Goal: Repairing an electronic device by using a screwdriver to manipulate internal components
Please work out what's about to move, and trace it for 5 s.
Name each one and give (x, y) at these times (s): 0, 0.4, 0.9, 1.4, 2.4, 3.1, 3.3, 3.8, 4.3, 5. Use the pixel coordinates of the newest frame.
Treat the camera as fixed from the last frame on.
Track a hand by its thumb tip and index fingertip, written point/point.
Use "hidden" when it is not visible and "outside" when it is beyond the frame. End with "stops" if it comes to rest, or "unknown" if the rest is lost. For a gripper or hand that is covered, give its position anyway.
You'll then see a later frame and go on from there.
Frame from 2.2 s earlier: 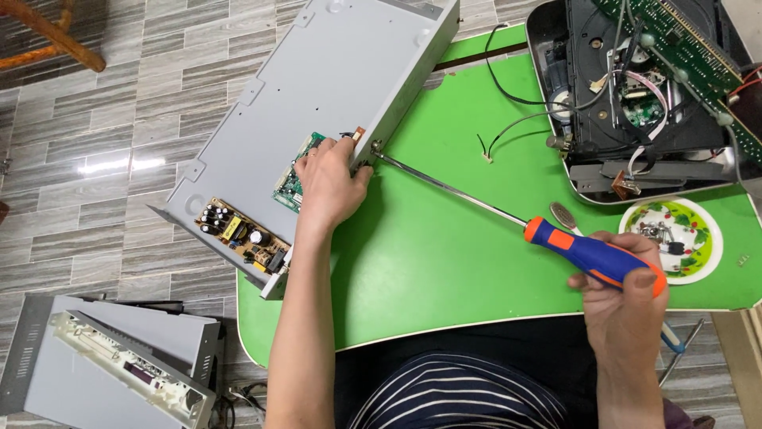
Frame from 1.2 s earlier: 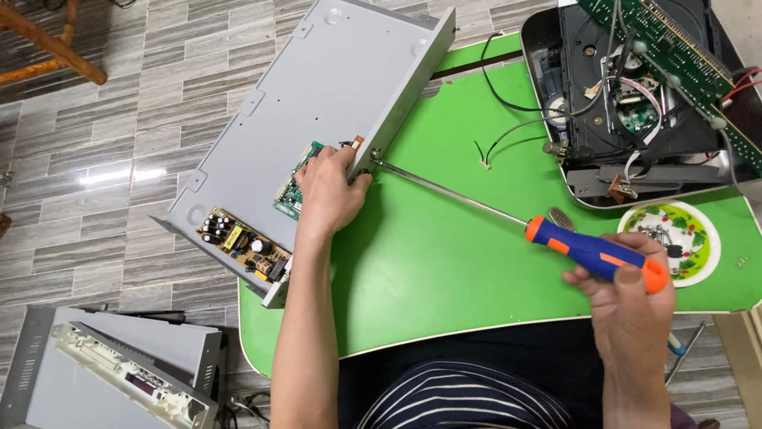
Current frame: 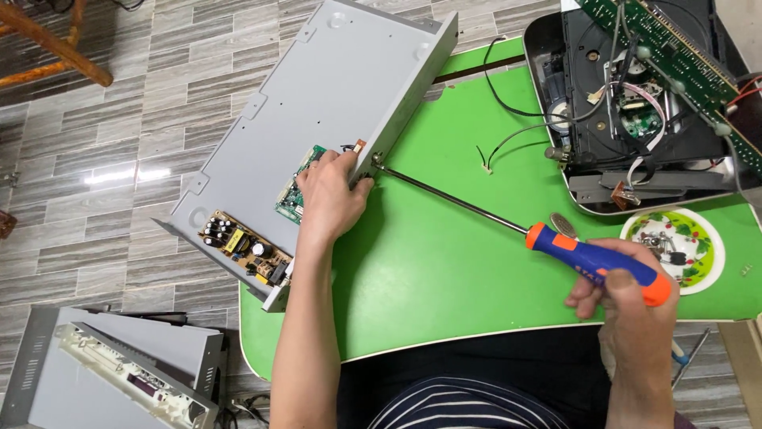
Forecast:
blue and orange screwdriver: (538, 236) (534, 241) (533, 244) (532, 246) (533, 246) (533, 244) (528, 252) (554, 247) (536, 246) (526, 246)
left hand: (365, 185)/(357, 181) (365, 186)/(357, 181) (365, 185)/(356, 180) (366, 186)/(358, 180) (366, 187)/(356, 184) (365, 188)/(356, 182) (364, 187)/(355, 183) (372, 185)/(351, 164) (367, 181)/(358, 152) (367, 186)/(360, 150)
right hand: (610, 276)/(594, 246) (624, 270)/(589, 245) (616, 281)/(600, 252) (622, 283)/(604, 254) (608, 279)/(601, 253) (617, 291)/(611, 255) (606, 308)/(608, 265) (627, 307)/(632, 268) (609, 307)/(617, 264) (600, 306)/(602, 262)

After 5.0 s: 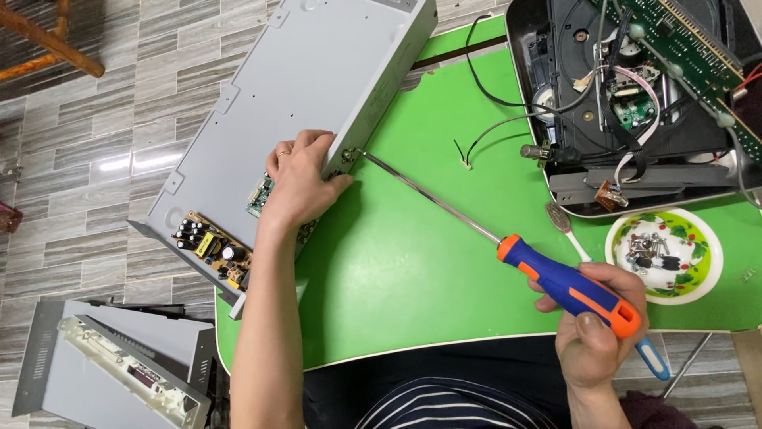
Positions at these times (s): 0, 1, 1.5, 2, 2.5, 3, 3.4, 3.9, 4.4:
blue and orange screwdriver: (508, 248) (499, 260) (513, 259) (507, 258) (505, 259) (505, 259) (505, 259) (504, 259) (510, 246)
left hand: (344, 184)/(337, 146) (352, 161)/(341, 152) (346, 165)/(339, 148) stops
right hand: (584, 315)/(590, 265) (565, 341)/(569, 291) (539, 314)/(550, 271) (534, 313)/(537, 268) (534, 313)/(537, 269) (532, 313)/(537, 269) (533, 313)/(535, 268) (533, 311)/(538, 267) (548, 296)/(543, 258)

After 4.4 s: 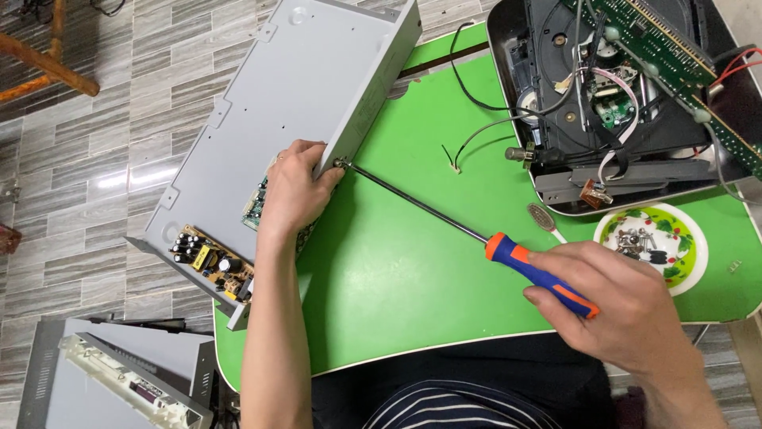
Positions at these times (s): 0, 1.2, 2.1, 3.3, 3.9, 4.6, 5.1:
blue and orange screwdriver: (497, 247) (507, 211) (498, 218) (513, 215) stops
left hand: (337, 174)/(330, 158) (331, 156)/(327, 152) stops
right hand: (536, 294)/(529, 258) (579, 262)/(605, 212) (592, 260)/(626, 230) (596, 271)/(629, 225) (599, 268)/(629, 215) (587, 280)/(625, 247) (664, 246)/(653, 234)

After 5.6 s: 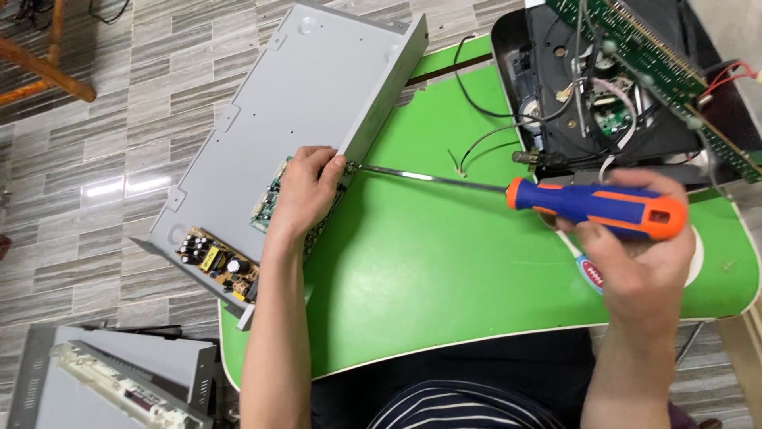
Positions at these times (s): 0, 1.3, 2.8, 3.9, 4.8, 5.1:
blue and orange screwdriver: (517, 194) (521, 215) (519, 228) (520, 229) (547, 229) (547, 237)
left hand: (339, 160)/(339, 157) (343, 160)/(341, 165) (345, 160)/(340, 163) (343, 160)/(338, 161) (335, 167)/(338, 143) (347, 167)/(322, 149)
right hand: (586, 231)/(623, 180) (575, 263)/(595, 214) (593, 269)/(599, 240) (602, 266)/(609, 230) (626, 281)/(643, 241) (627, 287)/(642, 245)

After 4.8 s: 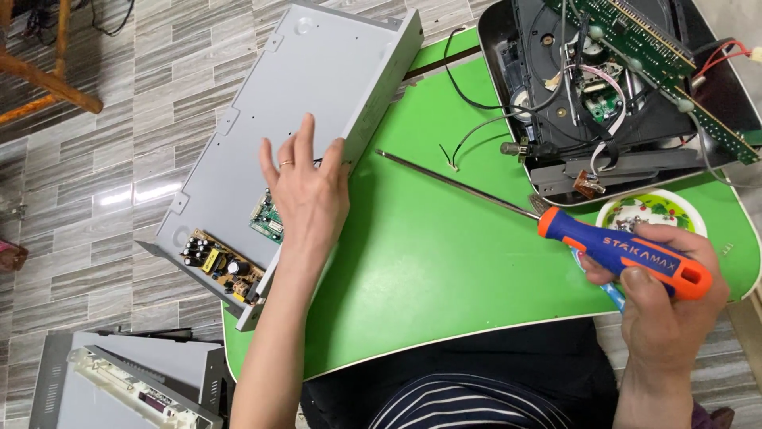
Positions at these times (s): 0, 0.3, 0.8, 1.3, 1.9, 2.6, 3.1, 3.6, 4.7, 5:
blue and orange screwdriver: (549, 222) (549, 230) (519, 234) (511, 241) (511, 242) (522, 223) (527, 219) (513, 231) (522, 222) (517, 225)
left hand: (335, 166)/(337, 142) (347, 166)/(322, 149) (343, 202)/(339, 159) (362, 191)/(334, 160) (354, 175)/(332, 176) (357, 176)/(334, 178) (356, 174)/(337, 172) (355, 177)/(340, 168) (341, 170)/(341, 164) (342, 169)/(348, 164)
right hand: (630, 271)/(647, 231) (631, 278)/(646, 235) (589, 285)/(603, 243) (576, 292)/(590, 252) (578, 292)/(589, 252) (612, 252)/(604, 224) (626, 242)/(613, 220) (577, 297)/(583, 246) (629, 251)/(627, 229) (595, 282)/(624, 233)

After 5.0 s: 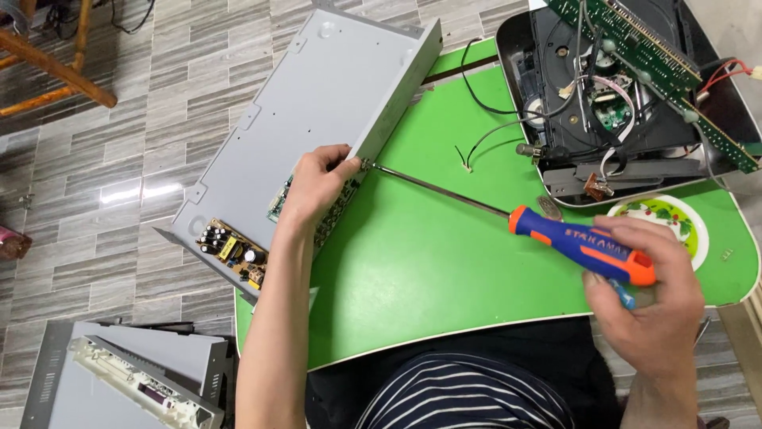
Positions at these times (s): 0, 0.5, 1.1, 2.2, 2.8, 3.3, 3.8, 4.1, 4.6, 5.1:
blue and orange screwdriver: (519, 220) (530, 219) (522, 227) (523, 232) (517, 236) (538, 246) (556, 250) (537, 251) (523, 248) (518, 248)
left hand: (353, 164)/(358, 160) (356, 162)/(354, 161) (353, 156)/(353, 159) (354, 153)/(355, 159) (351, 156)/(352, 159) (353, 158)/(350, 149) (348, 187)/(338, 157) (355, 202)/(345, 172) (351, 204)/(352, 171) (352, 202)/(351, 170)
right hand: (591, 275)/(619, 228) (594, 264)/(626, 224) (600, 290)/(623, 235) (600, 265)/(601, 245) (612, 283)/(586, 236) (598, 299)/(621, 266) (643, 293)/(655, 260) (615, 289)/(625, 260) (592, 284)/(602, 258) (590, 286)/(598, 258)

